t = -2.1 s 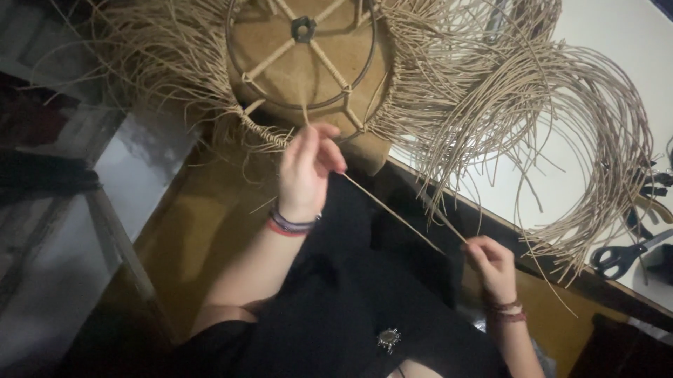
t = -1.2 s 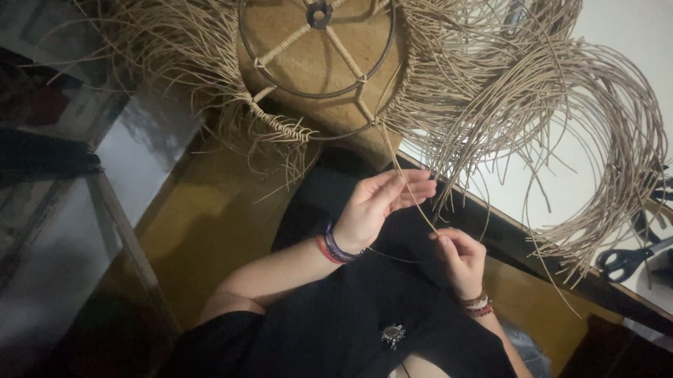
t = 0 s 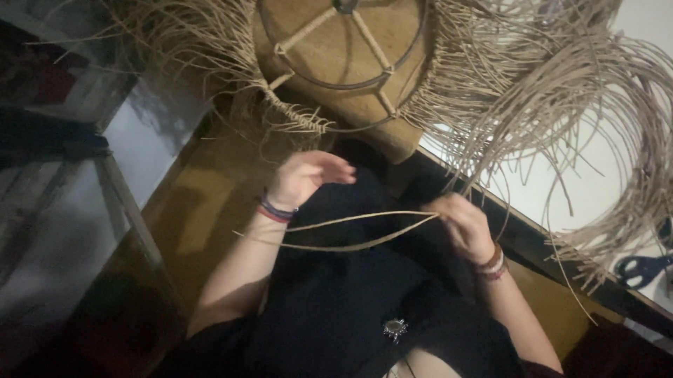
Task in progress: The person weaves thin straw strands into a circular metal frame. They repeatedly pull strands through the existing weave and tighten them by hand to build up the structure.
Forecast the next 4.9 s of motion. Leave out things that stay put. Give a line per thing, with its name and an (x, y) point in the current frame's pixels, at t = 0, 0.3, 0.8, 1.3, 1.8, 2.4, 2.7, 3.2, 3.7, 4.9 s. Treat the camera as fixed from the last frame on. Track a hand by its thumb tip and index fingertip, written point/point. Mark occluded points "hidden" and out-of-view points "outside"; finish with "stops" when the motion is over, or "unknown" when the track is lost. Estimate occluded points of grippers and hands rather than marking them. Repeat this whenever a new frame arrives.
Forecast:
thin tan straw strand: (363, 217) (339, 207) (348, 162) (376, 162) (366, 161) (362, 160) (353, 157) (355, 163) (356, 158) (336, 147)
left hand: (319, 170)/(344, 163) (357, 181)/(365, 162) (368, 165)/(358, 163) (378, 182)/(379, 187) (332, 119)/(345, 110) (339, 178)/(347, 170) (345, 190)/(352, 167) (305, 115)/(308, 146) (291, 96)/(300, 126) (293, 168)/(314, 176)
right hand: (441, 217)/(429, 213) (388, 180)/(372, 177) (358, 150)/(360, 143) (384, 191)/(383, 183) (374, 174)/(371, 172) (368, 171)/(362, 178) (356, 173)/(350, 179) (365, 176)/(372, 187) (367, 180)/(375, 191) (342, 150)/(349, 142)

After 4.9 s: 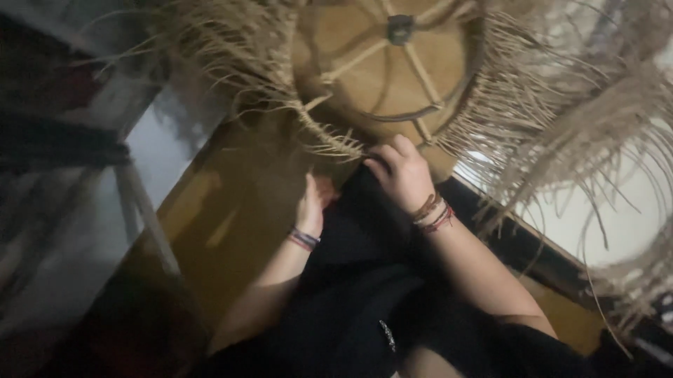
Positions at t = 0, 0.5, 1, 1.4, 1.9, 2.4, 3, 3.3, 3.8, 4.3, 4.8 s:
thin tan straw strand: hidden hidden hidden (629, 208) (463, 242) (446, 247) (448, 231) (427, 191) (405, 189) (378, 147) (400, 191)
left hand: (311, 175)/(332, 183) (420, 184)/(411, 208) (479, 212)/(466, 232) (503, 212)/(524, 215) (386, 137)/(394, 163) (397, 150)/(414, 150) (438, 172)/(458, 175) (364, 111)/(381, 104) (337, 114)/(351, 110) (376, 183)/(373, 150) (384, 179)/(385, 181)
right hand: (365, 161)/(373, 153) (578, 173)/(583, 157) (593, 141)/(582, 137) (624, 194)/(615, 191) (536, 242)/(520, 235) (526, 230)/(513, 231) (449, 234)/(440, 236) (471, 241)/(458, 242) (444, 242)/(443, 246) (402, 153)/(402, 140) (406, 187)/(403, 178)

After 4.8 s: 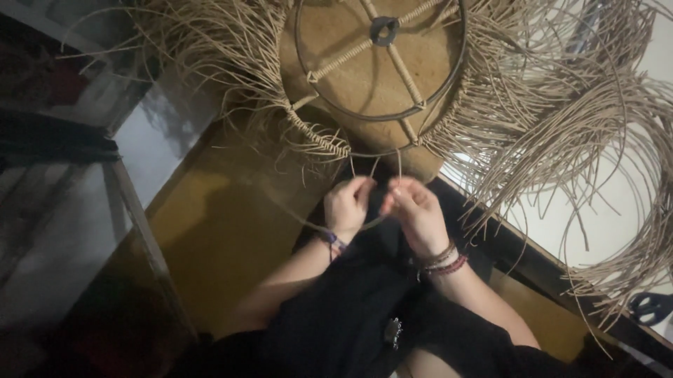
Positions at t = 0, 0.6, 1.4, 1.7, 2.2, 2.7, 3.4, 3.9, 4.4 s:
thin tan straw strand: (387, 194) (384, 173) (371, 175) (373, 171) (369, 169) (364, 174) (344, 169) (356, 161) hidden
left hand: (373, 182)/(374, 184) (388, 147)/(384, 130) (329, 138)/(338, 173) (339, 118)/(335, 155) (321, 102)/(326, 132) (302, 100)/(313, 127) (308, 186)/(315, 214) (317, 164)/(325, 170) (385, 185)/(383, 208)
right hand: (393, 190)/(390, 181) (390, 179)/(388, 173) (377, 183)/(379, 188) (387, 183)/(387, 193) (370, 187)/(368, 195) (368, 200)/(370, 208) (366, 161)/(370, 139) (363, 158)/(376, 157) (500, 190)/(502, 178)

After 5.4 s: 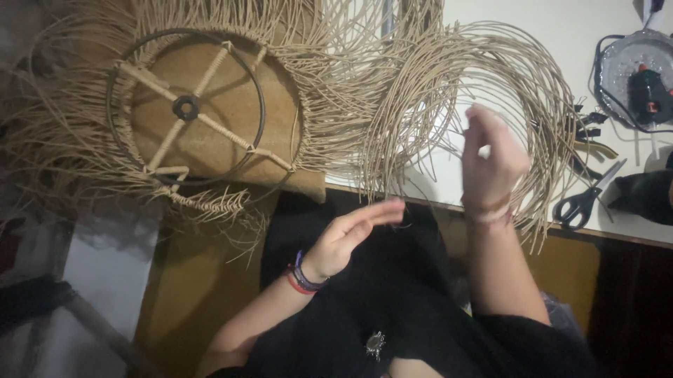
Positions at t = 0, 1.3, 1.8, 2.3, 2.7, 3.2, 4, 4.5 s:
thin tan straw strand: (463, 121) (359, 243) (349, 240) (297, 214) (299, 237) (259, 199) (292, 206) (274, 214)
left hand: (370, 219)/(398, 203) (301, 192)/(321, 177) (275, 188)/(292, 186) (205, 170)/(208, 161) (166, 222)/(156, 214) (294, 209)/(265, 190) (272, 200)/(276, 209) (242, 221)/(244, 208)
right hand: (477, 119)/(466, 110) (369, 241)/(367, 245) (364, 237)/(362, 241) (354, 248)/(360, 261) (359, 236)/(358, 239) (271, 181)/(281, 183) (304, 218)/(309, 218) (290, 220)/(285, 227)

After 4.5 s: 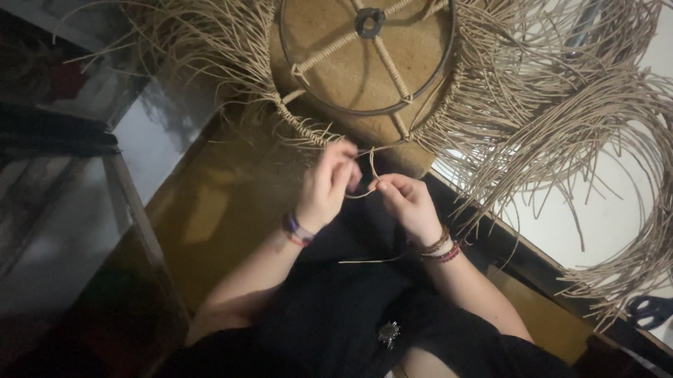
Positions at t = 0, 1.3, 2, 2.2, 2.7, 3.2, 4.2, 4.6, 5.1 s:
thin tan straw strand: (373, 170) (364, 167) (330, 162) (336, 171) hidden hidden hidden hidden hidden
thin tan straw strand: hidden hidden hidden hidden hidden hidden (461, 238) (450, 223) (443, 220)
left hand: (348, 163)/(354, 151) (292, 108)/(301, 138) (297, 170)/(301, 194) (298, 158)/(311, 159) (401, 172)/(395, 193) (471, 191)/(471, 206) (343, 104)/(358, 116) (431, 155)/(453, 148) (431, 161)/(451, 168)
right hand: (380, 183)/(371, 187) (373, 193)/(380, 206) (360, 151)/(374, 148) (362, 148)/(375, 146) (562, 156)/(559, 147) (563, 135)/(556, 131) (533, 240)/(520, 241) (449, 226)/(440, 234) (446, 224)/(437, 233)

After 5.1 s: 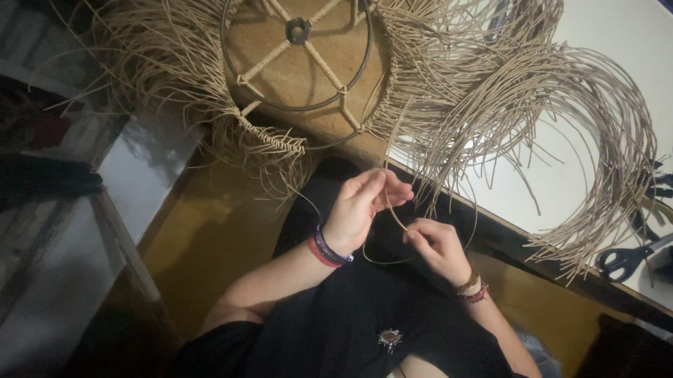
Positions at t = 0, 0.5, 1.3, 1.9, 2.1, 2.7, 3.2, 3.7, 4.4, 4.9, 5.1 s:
thin tan straw strand: (403, 227) (358, 187) (326, 155) (341, 181) (339, 186) (329, 181) (322, 185) (325, 177) (304, 185) (291, 184) (299, 189)
left hand: (381, 174)/(400, 178) (309, 125)/(321, 123) (341, 198)/(330, 165) (362, 220)/(358, 235) (337, 183)/(349, 186) (325, 198)/(332, 196) (297, 167)/(315, 191) (262, 126)/(273, 152) (280, 206)/(304, 224) (266, 186)/(277, 205) (288, 195)/(289, 226)
right hand: (408, 230)/(402, 240) (393, 239)/(393, 250) (342, 159)/(341, 144) (349, 204)/(340, 197) (347, 206)/(355, 206) (345, 196)/(338, 196) (339, 193)/(342, 194) (346, 201)/(356, 212) (324, 224)/(327, 222) (319, 172)/(330, 166) (328, 178)/(327, 156)

